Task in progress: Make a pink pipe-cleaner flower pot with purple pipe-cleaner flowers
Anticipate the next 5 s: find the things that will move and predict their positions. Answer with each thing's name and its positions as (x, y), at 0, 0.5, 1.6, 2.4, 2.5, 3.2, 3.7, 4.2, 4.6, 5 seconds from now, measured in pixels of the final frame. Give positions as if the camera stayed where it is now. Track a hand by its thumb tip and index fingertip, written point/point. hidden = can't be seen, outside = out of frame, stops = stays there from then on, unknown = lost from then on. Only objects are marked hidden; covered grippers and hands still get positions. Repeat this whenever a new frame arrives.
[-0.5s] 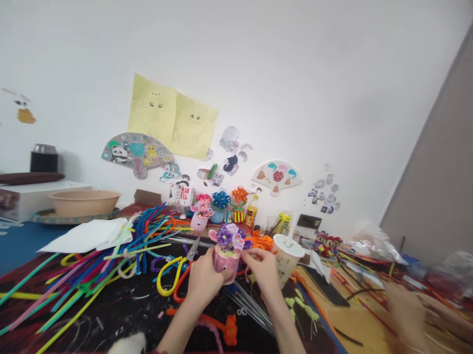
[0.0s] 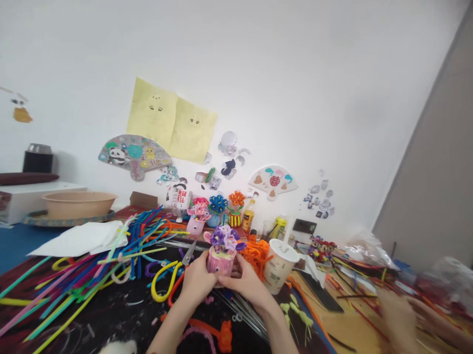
pink pipe-cleaner pot with purple flowers: (222, 255) (224, 254) (226, 254) (224, 252) (223, 252) (229, 243) (218, 223) (228, 230) stops
left hand: (219, 273)/(216, 255) (224, 272)/(217, 253) (227, 269)/(217, 250) (222, 267)/(216, 251) (221, 268)/(216, 252) (226, 263)/(216, 243) (220, 237)/(213, 227) (228, 245)/(223, 231) stops
right hand: (221, 282)/(224, 254) (214, 287)/(222, 251) (240, 251)/(239, 256) (223, 277)/(223, 252) (222, 274)/(223, 252) (228, 257)/(230, 240) (230, 231)/(231, 225) (243, 229)/(241, 232) stops

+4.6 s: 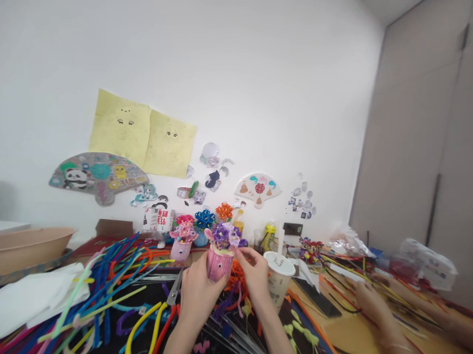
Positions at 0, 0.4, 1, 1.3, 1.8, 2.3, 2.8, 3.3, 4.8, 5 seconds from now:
left hand: (223, 272)/(214, 254) (222, 270)/(212, 253) (223, 267)/(211, 251) (224, 265)/(213, 250) (223, 268)/(214, 248) (220, 264)/(207, 245) (221, 269)/(212, 248) (223, 268)/(213, 248) (221, 257)/(210, 251) (218, 255)/(206, 250)
right hand: (236, 250)/(235, 252) (239, 250)/(237, 253) (232, 256)/(228, 259) (232, 257)/(230, 261) (231, 258)/(231, 262) (228, 263)/(227, 266) (228, 265)/(227, 268) (228, 263)/(228, 267) (229, 263)/(229, 265) (227, 260)/(229, 262)

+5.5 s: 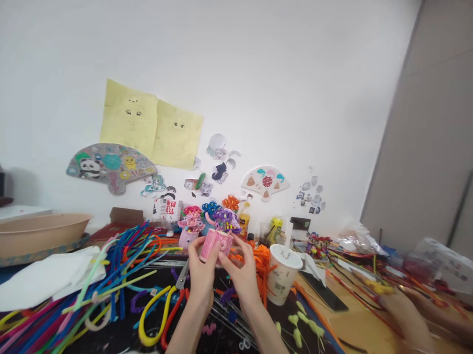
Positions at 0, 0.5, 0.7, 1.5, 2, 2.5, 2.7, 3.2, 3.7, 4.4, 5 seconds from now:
pink pipe-cleaner pot with purple flowers: (220, 237) (222, 235) (224, 234) (225, 236) (225, 237) (225, 237) (223, 239) (223, 241) (226, 242) (229, 241) (223, 248)
left hand: (217, 244)/(205, 239) (222, 243)/(210, 235) (225, 245)/(215, 234) (224, 249)/(217, 235) (224, 249)/(218, 235) (225, 250)/(217, 235) (223, 251)/(217, 238) (220, 253)/(216, 239) (222, 253)/(217, 239) (223, 254)/(222, 256) (212, 248)/(210, 250)
right hand: (222, 254)/(233, 236) (230, 248)/(237, 232) (232, 247)/(239, 230) (233, 248)/(237, 231) (232, 250)/(238, 232) (230, 251)/(237, 232) (228, 253)/(234, 234) (228, 256)/(246, 238) (227, 258)/(233, 239) (227, 260)/(238, 234) (218, 274)/(233, 240)

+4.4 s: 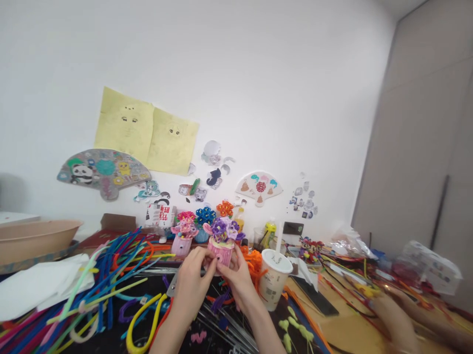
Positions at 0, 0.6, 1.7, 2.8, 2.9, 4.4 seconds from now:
pink pipe-cleaner pot with purple flowers: (221, 247) (216, 254) (212, 258) (205, 263) (205, 263) (211, 257)
left hand: (215, 261)/(214, 262) (204, 254)/(203, 257) (204, 258)/(202, 267) (207, 260)/(205, 263) (207, 259)/(204, 264) (202, 261)/(207, 251)
right hand: (219, 266)/(231, 240) (210, 281)/(225, 246) (201, 288)/(219, 249) (200, 292)/(215, 250) (200, 293)/(215, 250) (205, 277)/(220, 248)

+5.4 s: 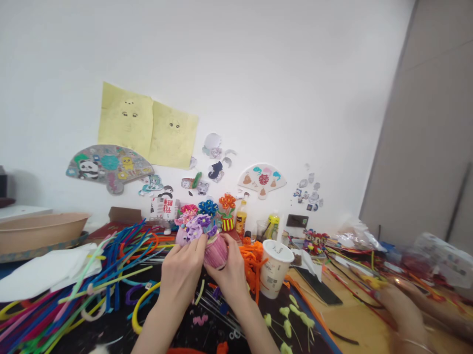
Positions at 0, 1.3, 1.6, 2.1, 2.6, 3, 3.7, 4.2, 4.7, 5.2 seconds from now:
pink pipe-cleaner pot with purple flowers: (211, 244) (211, 244) (213, 242) (217, 236) (216, 237) (214, 240) (210, 241) stops
left hand: (196, 248)/(204, 240) (197, 249)/(204, 239) (201, 249)/(207, 238) (197, 252)/(202, 252) (190, 246)/(195, 238) (213, 252)/(204, 237) (213, 252)/(200, 235) stops
right hand: (210, 261)/(220, 236) (209, 262)/(220, 236) (208, 262)/(223, 235) (211, 256)/(231, 233) (213, 255)/(233, 231) (212, 260)/(233, 233) (206, 266)/(223, 232) (218, 261)/(221, 237) stops

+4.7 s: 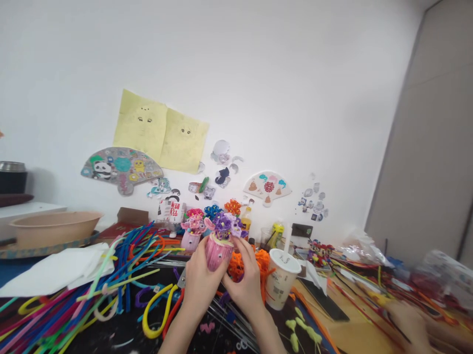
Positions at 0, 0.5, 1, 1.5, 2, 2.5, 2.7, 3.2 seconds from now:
right hand: (228, 269)/(233, 239) (227, 268)/(230, 241) (227, 266)/(230, 240) (229, 264)/(230, 242) (234, 264)/(233, 242) (237, 264)/(236, 242) (238, 266)/(232, 242) (245, 264)/(233, 245)

